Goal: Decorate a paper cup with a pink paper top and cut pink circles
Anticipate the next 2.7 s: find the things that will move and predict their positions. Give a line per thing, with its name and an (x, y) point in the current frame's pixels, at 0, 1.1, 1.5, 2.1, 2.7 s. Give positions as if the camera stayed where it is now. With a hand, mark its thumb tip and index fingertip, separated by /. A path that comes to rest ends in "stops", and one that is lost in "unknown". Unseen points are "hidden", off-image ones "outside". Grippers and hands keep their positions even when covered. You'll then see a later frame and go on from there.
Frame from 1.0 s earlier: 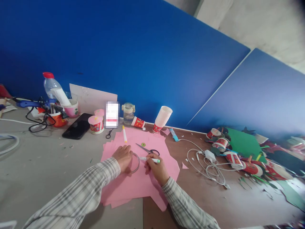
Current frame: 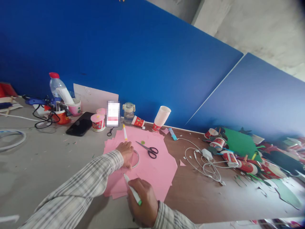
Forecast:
white marker with green end: (133, 190) (146, 184) (128, 190) (127, 187) (164, 151)
right hand: (129, 191)/(127, 187) (142, 184)/(140, 181) (124, 186)/(122, 183) (126, 183)/(125, 181) (160, 152)/(158, 149)

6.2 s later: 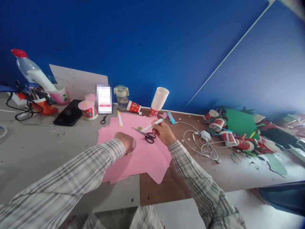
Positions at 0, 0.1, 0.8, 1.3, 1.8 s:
white marker with green end: (152, 125) (159, 123) (149, 132) (139, 140) (141, 140)
pink paper sheet: (131, 151) (131, 151) (131, 151) (131, 151) (128, 143)
right hand: (152, 124)/(152, 124) (158, 124)/(157, 123) (148, 132)/(146, 129) (136, 149)/(133, 139) (137, 149)/(135, 139)

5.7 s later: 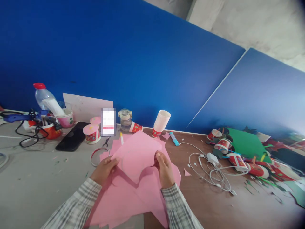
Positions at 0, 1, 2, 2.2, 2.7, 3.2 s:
white marker with green end: hidden (146, 167) (145, 171) (144, 172) (142, 148) (136, 135)
pink paper sheet: (137, 155) (138, 158) (134, 158) (134, 159) (132, 162) (132, 166)
left hand: (119, 159)/(114, 166) (125, 167)/(128, 152) (132, 178)/(136, 163) (132, 178)/(136, 164) (112, 160)/(113, 156) (115, 165)/(114, 163)
right hand: (158, 154)/(156, 153) (154, 163)/(145, 165) (149, 164)/(141, 171) (148, 164)/(140, 171) (145, 153)/(141, 147) (138, 148)/(138, 140)

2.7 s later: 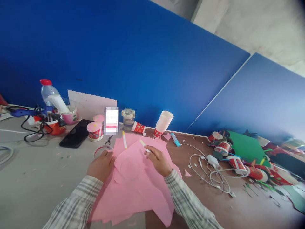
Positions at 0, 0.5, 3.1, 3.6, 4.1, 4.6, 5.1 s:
white marker with green end: (145, 148) (140, 134) stops
black-handled scissors: (158, 154) (158, 154) (151, 157) (151, 158) (142, 165) stops
pink paper sheet: (133, 160) (134, 164) (131, 142) (130, 162) (112, 144) (118, 147) (118, 148)
left hand: (114, 158)/(115, 154) (117, 163)/(116, 161) (124, 164)/(129, 176) (118, 157)/(124, 158) (106, 149)/(106, 140) (113, 151)/(113, 143) (114, 151)/(115, 143)
right hand: (148, 152)/(144, 147) (140, 147)/(140, 140) (144, 163)/(148, 154) (148, 169)/(147, 155) (139, 173)/(139, 162) (139, 170)/(138, 164) (140, 168)/(137, 164)

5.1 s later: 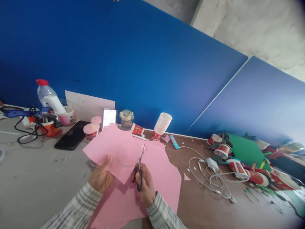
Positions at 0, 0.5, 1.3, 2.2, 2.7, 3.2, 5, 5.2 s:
black-handled scissors: (140, 169) (140, 168) (137, 168) (135, 170) (134, 171) (131, 175) (132, 178) (132, 177)
pink paper sheet: (115, 150) (115, 150) (115, 151) (111, 149) (109, 149) (104, 145) (107, 149) (109, 151)
left hand: (110, 154)/(112, 146) (111, 154)/(113, 145) (110, 154)/(111, 146) (107, 152)/(109, 146) (104, 151)/(106, 144) (98, 150)/(101, 142) (99, 152)/(102, 144) (100, 153)/(104, 144)

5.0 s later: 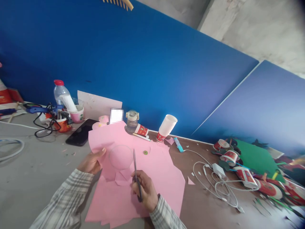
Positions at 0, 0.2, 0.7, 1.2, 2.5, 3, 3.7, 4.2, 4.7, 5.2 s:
black-handled scissors: (136, 176) (136, 175) (136, 175) (135, 176) (137, 176) (137, 176) (136, 176) (136, 176) (136, 175) (143, 169)
pink paper sheet: (113, 147) (115, 149) (116, 151) (116, 153) (119, 156) (119, 156) (119, 156) (119, 157) (122, 154) (126, 151)
left hand: (106, 149)/(109, 142) (107, 150)/(110, 142) (108, 151)/(110, 142) (106, 150)/(110, 143) (110, 154)/(115, 147) stops
right hand: (133, 184)/(132, 177) (133, 183)/(132, 177) (133, 183)/(133, 177) (133, 185)/(132, 179) (135, 186)/(133, 178) (135, 187)/(133, 179) (134, 185)/(133, 179) (134, 186)/(133, 179) (135, 186)/(134, 180) (140, 174)/(139, 168)

